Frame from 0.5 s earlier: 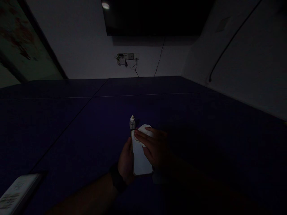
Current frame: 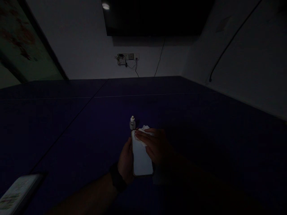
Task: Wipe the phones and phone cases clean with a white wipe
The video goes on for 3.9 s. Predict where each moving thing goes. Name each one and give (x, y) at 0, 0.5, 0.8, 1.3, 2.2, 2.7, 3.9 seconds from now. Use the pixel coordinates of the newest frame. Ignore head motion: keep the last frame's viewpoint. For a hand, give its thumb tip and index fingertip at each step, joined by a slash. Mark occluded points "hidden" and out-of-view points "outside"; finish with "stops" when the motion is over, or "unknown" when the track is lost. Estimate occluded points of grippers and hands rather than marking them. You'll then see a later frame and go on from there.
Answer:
white wipe: (143, 134) (142, 136) (141, 140) (142, 139) (144, 142) (142, 146) (140, 146)
left hand: (133, 137)/(145, 135) (133, 137)/(144, 134) (134, 136)/(147, 135) (135, 137)/(147, 136) (133, 136)/(145, 135) (131, 137)/(145, 137) (130, 138)/(141, 141)
right hand: (147, 146)/(134, 136) (143, 149)/(132, 136) (146, 148)/(132, 137) (146, 147)/(134, 137) (148, 150)/(136, 140) (145, 156)/(133, 146) (143, 159)/(129, 149)

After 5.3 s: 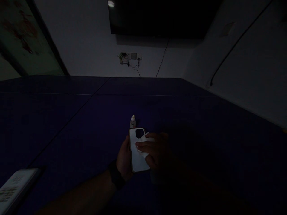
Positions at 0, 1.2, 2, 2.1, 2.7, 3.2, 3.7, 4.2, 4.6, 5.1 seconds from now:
white wipe: (144, 144) (140, 144) (142, 138) (142, 138) (143, 138) (145, 138) (144, 138) (142, 137) (142, 137) (140, 139)
right hand: (146, 155)/(135, 148) (141, 155)/(132, 145) (148, 146)/(138, 138) (146, 148)/(135, 139) (147, 146)/(138, 140) (148, 147)/(140, 143) (147, 146)/(140, 140) (146, 147)/(136, 140) (145, 148)/(136, 141) (144, 149)/(134, 142)

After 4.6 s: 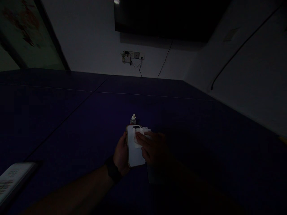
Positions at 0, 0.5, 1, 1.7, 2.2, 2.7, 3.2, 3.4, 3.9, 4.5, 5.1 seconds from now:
white wipe: (141, 137) (139, 139) (138, 139) (137, 145) (137, 140) (137, 143) (136, 142) (140, 143) (140, 141) (137, 140) (139, 143)
right hand: (144, 148)/(135, 140) (143, 149)/(133, 141) (141, 151)/(131, 142) (138, 153)/(130, 145) (140, 150)/(130, 140) (139, 153)/(130, 146) (135, 153)/(126, 144) (140, 154)/(130, 148) (144, 151)/(133, 145) (140, 154)/(129, 144) (140, 154)/(130, 148)

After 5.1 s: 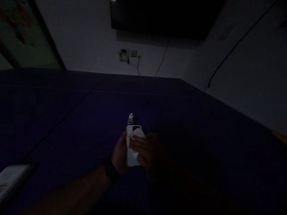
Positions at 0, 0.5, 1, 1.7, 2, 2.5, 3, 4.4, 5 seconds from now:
white wipe: (137, 142) (134, 147) (134, 148) (138, 145) (134, 148) (136, 146) (137, 144) (137, 142) (134, 144)
right hand: (138, 153)/(128, 147) (134, 161)/(123, 153) (134, 160)/(124, 154) (138, 155)/(128, 150) (135, 160)/(125, 155) (137, 158)/(127, 153) (138, 156)/(128, 151) (138, 153)/(128, 148) (135, 157)/(124, 152)

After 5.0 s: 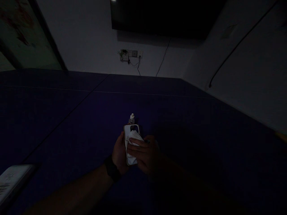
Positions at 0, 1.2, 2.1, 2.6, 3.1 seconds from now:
white wipe: (135, 145) (141, 140) (142, 142) (141, 141) (140, 144)
right hand: (136, 157)/(125, 152) (143, 148)/(136, 146) (141, 151)/(139, 150) (142, 150)/(135, 148) (143, 152)/(135, 150)

